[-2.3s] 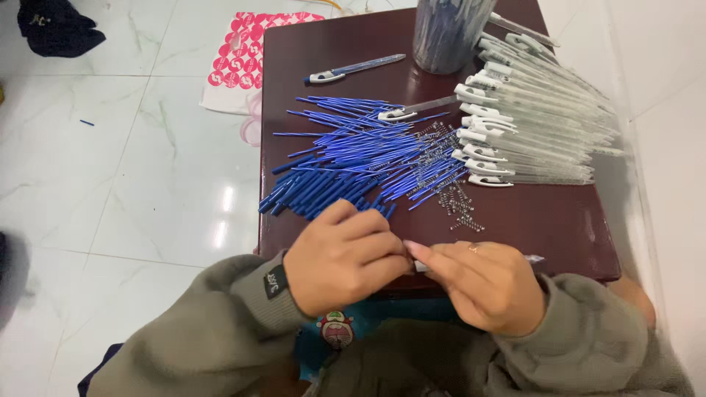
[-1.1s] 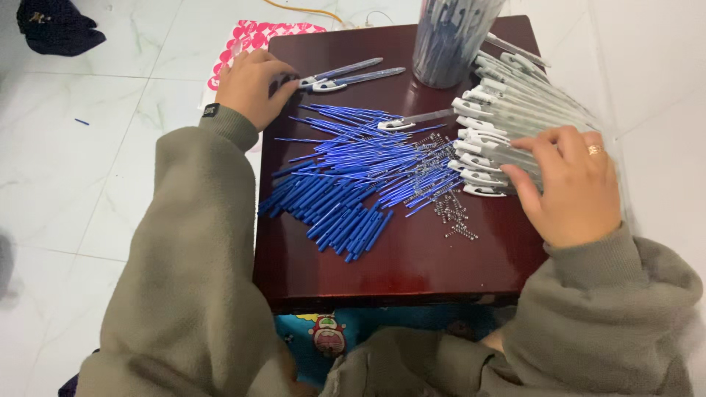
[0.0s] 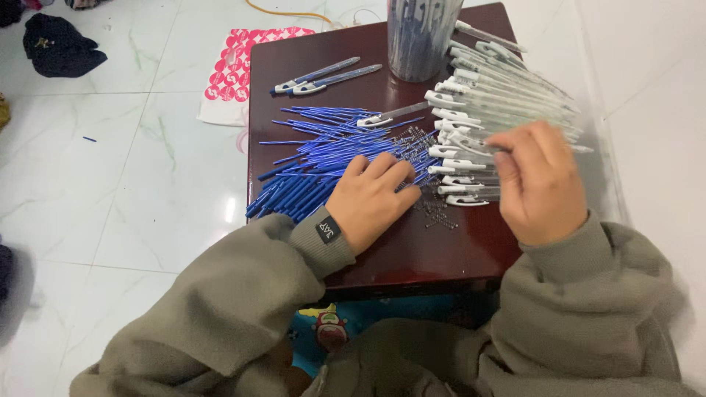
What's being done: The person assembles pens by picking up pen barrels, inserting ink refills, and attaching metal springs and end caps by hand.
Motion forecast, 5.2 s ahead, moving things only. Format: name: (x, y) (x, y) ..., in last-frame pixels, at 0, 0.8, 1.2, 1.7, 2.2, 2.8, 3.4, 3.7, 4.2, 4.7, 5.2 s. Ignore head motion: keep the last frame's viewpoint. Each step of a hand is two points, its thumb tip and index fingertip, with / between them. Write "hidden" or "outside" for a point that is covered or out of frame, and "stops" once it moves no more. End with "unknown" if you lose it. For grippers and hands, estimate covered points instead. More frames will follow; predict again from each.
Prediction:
clear pen with white clip: (518, 146) (476, 184) (470, 193) (469, 190) (468, 190) (455, 188) (455, 186) (463, 196) (458, 208) (454, 205) (456, 219)
thin blue ink refill: hidden hidden hidden hidden hidden hidden hidden (275, 143) (367, 183) (382, 185) (401, 214)
left hand: (407, 192)/(409, 194) (384, 171)/(390, 161) (414, 180)/(416, 177) (400, 176)/(406, 173) (403, 179)/(409, 177) (362, 145)/(363, 135) (281, 143)/(275, 137) (273, 139)/(265, 132) (309, 156)/(322, 186) (321, 163)/(325, 192) (392, 194)/(379, 214)
right hand: (503, 150)/(491, 145) (451, 189)/(443, 181) (445, 193)/(439, 181) (444, 193)/(443, 179) (443, 189)/(445, 178) (455, 199)/(446, 157) (452, 190)/(442, 158) (436, 188)/(429, 177) (427, 198)/(417, 187) (432, 195)/(421, 181) (425, 216)/(392, 208)

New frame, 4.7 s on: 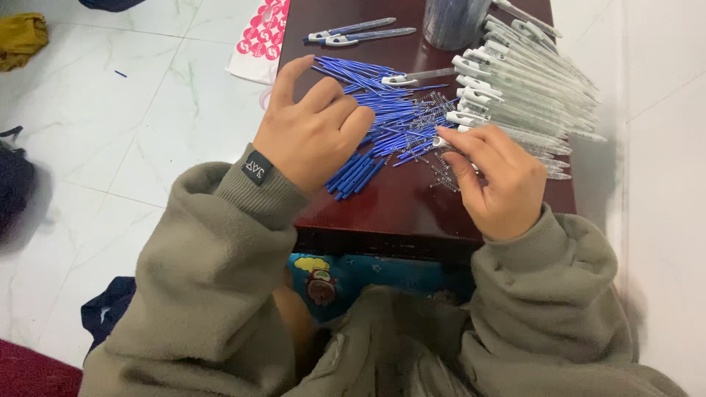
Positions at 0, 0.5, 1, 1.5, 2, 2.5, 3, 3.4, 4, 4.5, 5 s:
clear pen with white clip: (469, 160) (468, 173) (474, 171) (473, 168) (480, 167) (480, 168) (476, 173) (478, 175) (474, 175) (332, 28) (337, 19)
thin blue ink refill: (403, 129) (415, 160) (408, 151) (402, 150) (406, 151) (403, 150) hidden hidden hidden hidden hidden
dark blue pen end cap: hidden hidden hidden hidden (352, 141) (366, 141) (396, 164) (402, 168) (404, 169) (334, 83) (300, 42)
left hand: (347, 96)/(346, 127) (411, 138)/(394, 155) (321, 165)/(311, 162) (333, 158)/(325, 146) (353, 146)/(347, 138) (360, 144)/(355, 140) (401, 171)/(408, 158) (385, 170)/(373, 172) (403, 165)/(382, 168) (296, 40)/(283, 47) (317, 56)/(295, 42)
right hand: (449, 147)/(441, 131) (439, 167)/(408, 155) (466, 161)/(413, 143) (447, 165)/(410, 151) (446, 164)/(413, 151) (441, 165)/(413, 152) (425, 168)/(409, 162) (427, 170)/(415, 170) (429, 168)/(415, 163) (471, 155)/(478, 143) (460, 171)/(463, 168)

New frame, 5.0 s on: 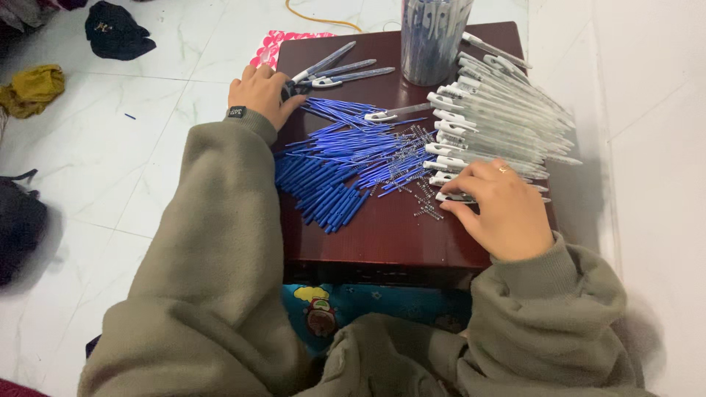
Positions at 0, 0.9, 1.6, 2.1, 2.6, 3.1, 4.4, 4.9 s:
clear pen with white clip: (491, 198) (457, 206) (452, 199) (450, 195) (452, 190) (446, 203) (460, 182) (459, 184)
left hand: (306, 97)/(286, 85) (378, 201)/(366, 186) (377, 178)/(377, 164) (391, 180)/(396, 177) (391, 183)/(397, 180) (401, 200)/(391, 198) (319, 114)/(327, 142) (339, 122)/(342, 145)
right hand: (444, 199)/(447, 195) (419, 192)/(412, 187) (416, 190)/(411, 170) (415, 189)/(411, 169) (420, 185)/(409, 168) (414, 194)/(398, 180) (441, 168)/(431, 152) (442, 170)/(427, 155)

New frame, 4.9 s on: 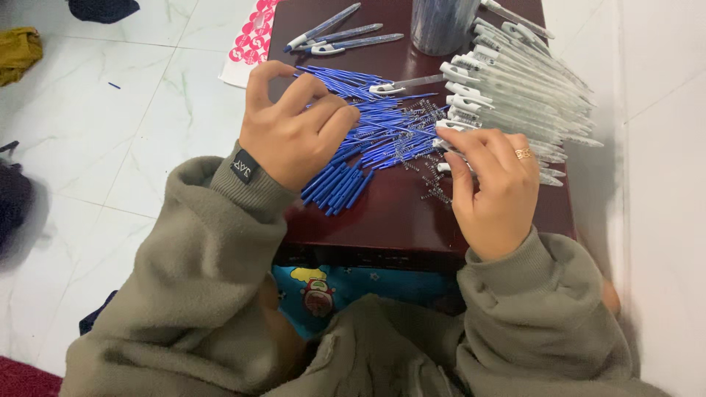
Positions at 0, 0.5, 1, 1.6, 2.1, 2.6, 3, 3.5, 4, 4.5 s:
clear pen with white clip: (480, 162) (464, 177) (470, 176) (463, 178) (458, 184) (453, 186) (456, 184) (457, 186) (455, 187) (453, 192)
thin blue ink refill: (395, 130) (402, 164) (405, 152) (398, 156) (385, 172) (379, 180) (380, 176) (380, 178) (378, 178) hidden
dark blue pen end cap: hidden hidden hidden (262, 163) (314, 171) (340, 177) (340, 176) (340, 178) (341, 178) (366, 184)
left hand: (343, 90)/(347, 116) (402, 165)/(391, 160) (271, 164)/(263, 144) (274, 166)/(261, 164) (313, 170)/(303, 168) (332, 176)/(322, 175) (331, 176)/(318, 173) (331, 177)/(318, 173) (331, 179)/(319, 175) (347, 189)/(347, 179)
right hand: (455, 147)/(440, 130) (438, 168)/(405, 158) (433, 158)/(413, 146) (429, 163)/(407, 149) (431, 175)/(392, 167) (423, 186)/(382, 175) (429, 183)/(387, 173) (432, 182)/(387, 176) (429, 179)/(384, 175) (409, 181)/(381, 170)

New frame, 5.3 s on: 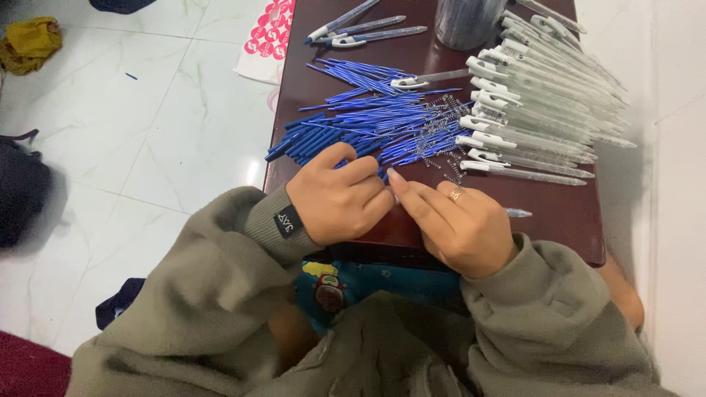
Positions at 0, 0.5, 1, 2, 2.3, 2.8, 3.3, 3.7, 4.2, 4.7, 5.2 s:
clear pen with white clip: (463, 206) (467, 214) (460, 191) (466, 196) (276, 84) (347, 21) (350, 19) (355, 14) stops
clear pen with white clip: (525, 174) (525, 174) (525, 174) (525, 174) (525, 174) (525, 174) (520, 169) (525, 160) (517, 175) (508, 172) (506, 173)
dark blue pen end cap: (394, 196) (393, 195) (393, 193) hidden hidden (302, 28) (312, 41) hidden hidden hidden hidden
left hand: (391, 190)/(374, 196) (398, 189)/(368, 198) (393, 184)/(375, 192) (410, 199)/(386, 189) (267, 83)/(280, 87) (308, 23)/(300, 36) (317, 28)/(305, 35) (361, 47)/(357, 50) (425, 142)/(418, 159) (438, 159)/(437, 152) (443, 165)/(439, 155)
right hand: (420, 202)/(388, 177) (416, 218)/(389, 201) (426, 193)/(418, 175) (438, 185)/(424, 193) (508, 150)/(534, 127) (524, 133)/(526, 125) (478, 172)/(481, 158) (493, 151)/(489, 147) (482, 161)/(473, 153) (473, 164)/(463, 150) (467, 171)/(458, 161)

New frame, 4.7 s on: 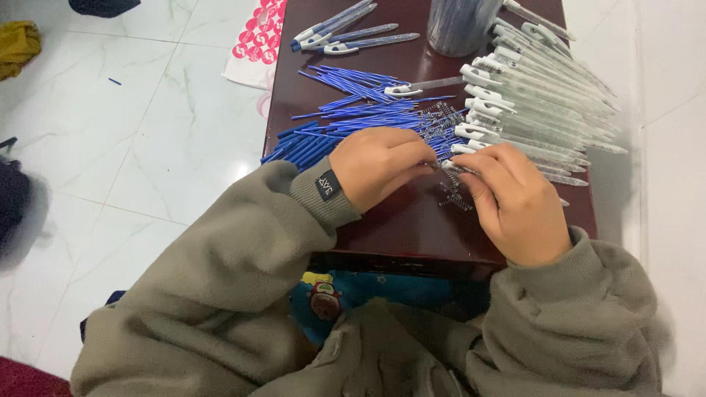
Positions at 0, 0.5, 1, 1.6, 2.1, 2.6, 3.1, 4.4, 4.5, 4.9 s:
clear pen with white clip: (503, 183) (501, 185) (536, 178) (528, 195) (511, 196) (492, 189) (478, 191) (475, 207) (474, 208) (484, 208)
thin blue ink refill: hidden hidden hidden hidden hidden (407, 170) (401, 179) (402, 182) (400, 186) (407, 184)
left hand: (432, 169)/(431, 162) (438, 175)/(433, 166) (329, 67)/(340, 58) (332, 56)/(342, 59) (334, 51)/(330, 53) (365, 182)/(374, 175) (368, 180)/(379, 177) (381, 216)/(365, 212) (381, 215)/(365, 213) (381, 205)/(367, 206)
right hand: (466, 173)/(456, 159) (461, 182)/(452, 172) (522, 172)/(528, 140) (496, 188)/(490, 156) (480, 176)/(468, 151) (458, 166)/(447, 148) (436, 179)/(422, 166) (418, 193)/(414, 182) (417, 194)/(412, 184) (424, 192)/(418, 183)

